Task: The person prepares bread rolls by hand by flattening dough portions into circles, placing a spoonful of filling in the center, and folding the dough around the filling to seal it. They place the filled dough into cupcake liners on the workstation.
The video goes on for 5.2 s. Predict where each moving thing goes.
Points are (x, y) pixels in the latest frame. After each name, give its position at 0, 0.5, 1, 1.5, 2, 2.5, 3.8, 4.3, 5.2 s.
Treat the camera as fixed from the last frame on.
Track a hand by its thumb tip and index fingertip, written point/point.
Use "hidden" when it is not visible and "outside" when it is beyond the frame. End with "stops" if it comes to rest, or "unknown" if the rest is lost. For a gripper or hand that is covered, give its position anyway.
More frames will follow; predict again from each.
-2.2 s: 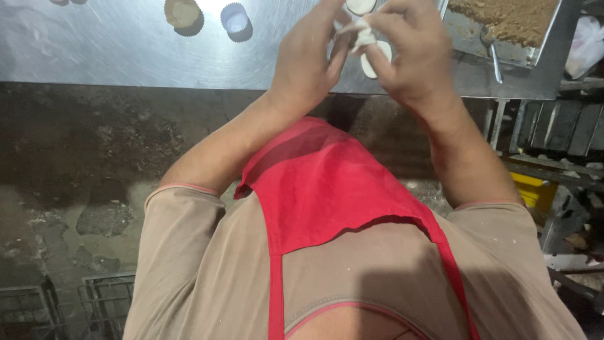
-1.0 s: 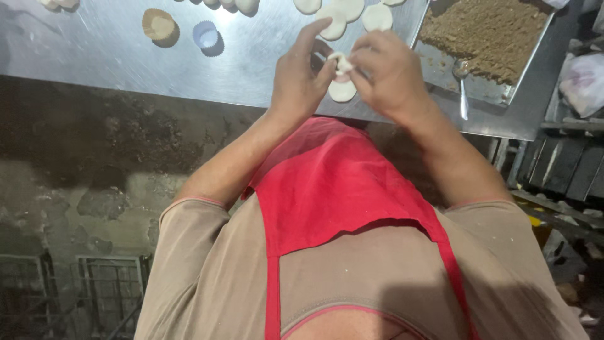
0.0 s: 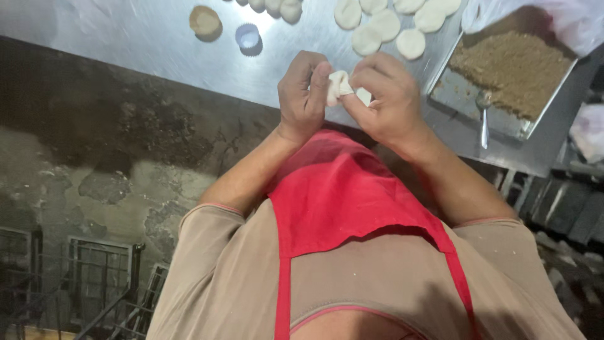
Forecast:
pleated filled dough bun: (338, 87) (334, 90) (337, 94) (343, 87) (361, 91) (361, 83) (321, 87) (326, 88) (284, 86)
left hand: (325, 66)/(326, 71) (334, 64)/(327, 72) (343, 78)/(335, 72) (361, 76)/(347, 61) (375, 102)/(363, 66) (347, 127)/(345, 57) (340, 96)/(318, 62) (345, 115)/(318, 59) (299, 92)/(272, 69)
right hand: (343, 90)/(349, 78) (344, 94)/(344, 73) (353, 99)/(357, 81) (360, 96)/(365, 77) (380, 99)/(383, 90) (377, 93)/(376, 76) (346, 92)/(351, 82) (342, 93)/(346, 82) (294, 86)/(289, 63)

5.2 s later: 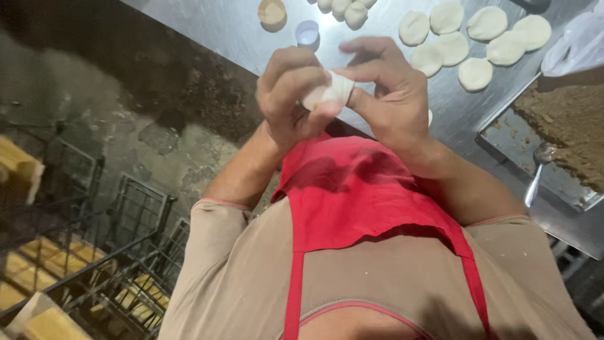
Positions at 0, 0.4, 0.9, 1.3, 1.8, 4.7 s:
pleated filled dough bun: (330, 92) (313, 88) (352, 77) (351, 99) (373, 100) hidden
stack of white cupcake liners: (307, 33) (307, 33) (307, 33) (346, 98) (358, 96) (374, 88)
single white cupcake liner: hidden (225, 10) (225, 10) (257, 60) (335, 83) hidden
left hand: (342, 101)/(322, 74) (306, 66)/(315, 74) (240, 68)/(249, 61) (335, 51)/(368, 71) (368, 59)/(377, 70) (303, 45)/(304, 43)
right hand: (340, 93)/(340, 70) (323, 86)/(322, 73) (357, 77)/(361, 73) (357, 99)/(360, 91) (383, 103)/(389, 93) unknown

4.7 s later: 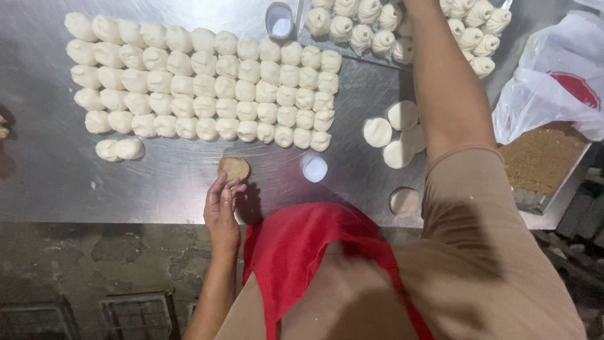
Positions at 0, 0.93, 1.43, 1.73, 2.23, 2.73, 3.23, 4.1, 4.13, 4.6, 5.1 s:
round dough wrapper: (405, 202) (405, 202) (405, 202) (405, 202) (405, 202) (405, 202) (405, 202) (405, 202) (405, 202) (403, 225) (440, 283)
crumpled brown paper: (3, 127) hidden hidden hidden (103, 199) outside outside outside stops
left hand: (226, 191)/(224, 177) (97, 279)/(93, 293) (17, 191)/outside unknown

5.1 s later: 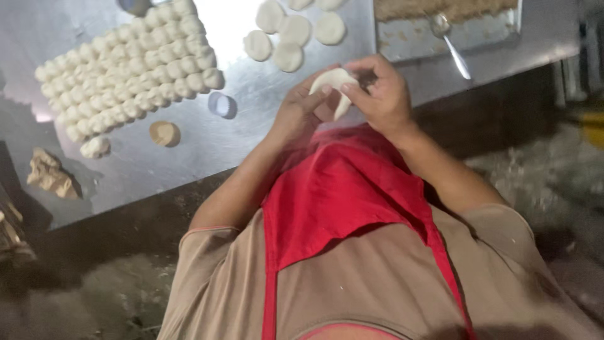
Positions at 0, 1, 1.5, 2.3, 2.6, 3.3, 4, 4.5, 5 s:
round dough wrapper: (334, 88) (297, 90) (296, 88) (304, 89) (316, 81) (385, 65) (353, 62) (334, 77) (315, 78)
metal spoon: (450, 44) hidden hidden (466, 38) (459, 44) (419, 61) (460, 50) (457, 39) (436, 42)
left hand: (321, 88)/(335, 72) (293, 98)/(294, 78) (292, 94)/(294, 77) (300, 94)/(303, 81) (309, 84)/(314, 74) (388, 73)/(383, 59) (349, 65)/(350, 48) (330, 78)/(331, 66) (310, 79)/(311, 68)
right hand: (342, 87)/(346, 68) (505, 38)/(497, 29) unknown

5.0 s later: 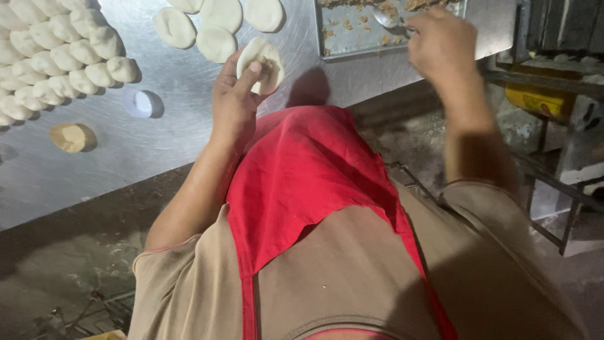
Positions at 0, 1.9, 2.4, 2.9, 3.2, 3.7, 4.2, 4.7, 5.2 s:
round dough wrapper: (261, 66) (262, 71) (267, 71) (313, 66) (337, 66) (326, 56) (306, 72) (237, 102) (139, 142)
metal spoon: (396, 21) (419, 28) (390, 33) (356, 45) (359, 58) (385, 20) outside stops
left hand: (254, 65)/(255, 48) (259, 70)/(257, 51) (261, 70)/(263, 54) (284, 45)/(314, 50) (310, 39)/(346, 47) (298, 42)/(323, 34) (306, 91)/(303, 45) (237, 111)/(237, 69) (146, 152)/(126, 117)
right hand: (419, 36)/(412, 26) (444, 18)/(435, 17) (416, 24)/(397, 23) (393, 50)/(382, 47) (392, 62)/(386, 61) (442, 44)/(431, 35) (352, 69)/(351, 31) (273, 116)/(261, 91) (165, 141)/(158, 127)

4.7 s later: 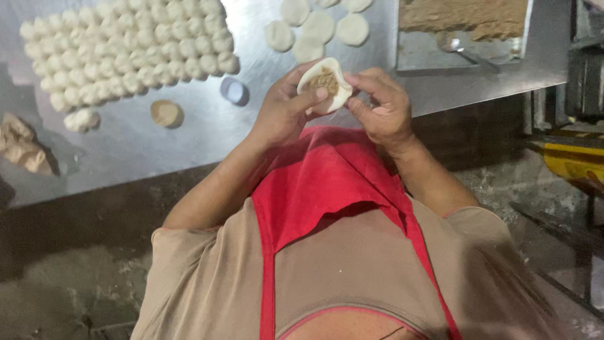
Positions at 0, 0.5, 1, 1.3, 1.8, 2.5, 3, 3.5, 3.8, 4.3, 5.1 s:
round dough wrapper: (324, 86) (246, 100) (189, 98) (180, 87) (183, 77) (171, 75) (181, 80) (187, 86) (198, 91) (192, 93) (165, 81)
left hand: (323, 92)/(328, 65) (249, 108)/(245, 78) (194, 104)/(158, 69) (187, 92)/(141, 60) (186, 84)/(144, 55) (172, 83)/(147, 65) (185, 86)/(150, 61) (185, 88)/(155, 72) (193, 92)/(170, 69) (191, 89)/(158, 61) (134, 81)/(143, 73)
right hand: (347, 102)/(347, 78) (266, 102)/(268, 87) (214, 96)/(202, 86) (204, 86)/(183, 76) (206, 77)/(186, 60) (197, 75)/(170, 64) (197, 77)/(184, 70) (205, 82)/(192, 75) (212, 90)/(203, 80) (209, 94)/(197, 79) (177, 78)/(180, 73)

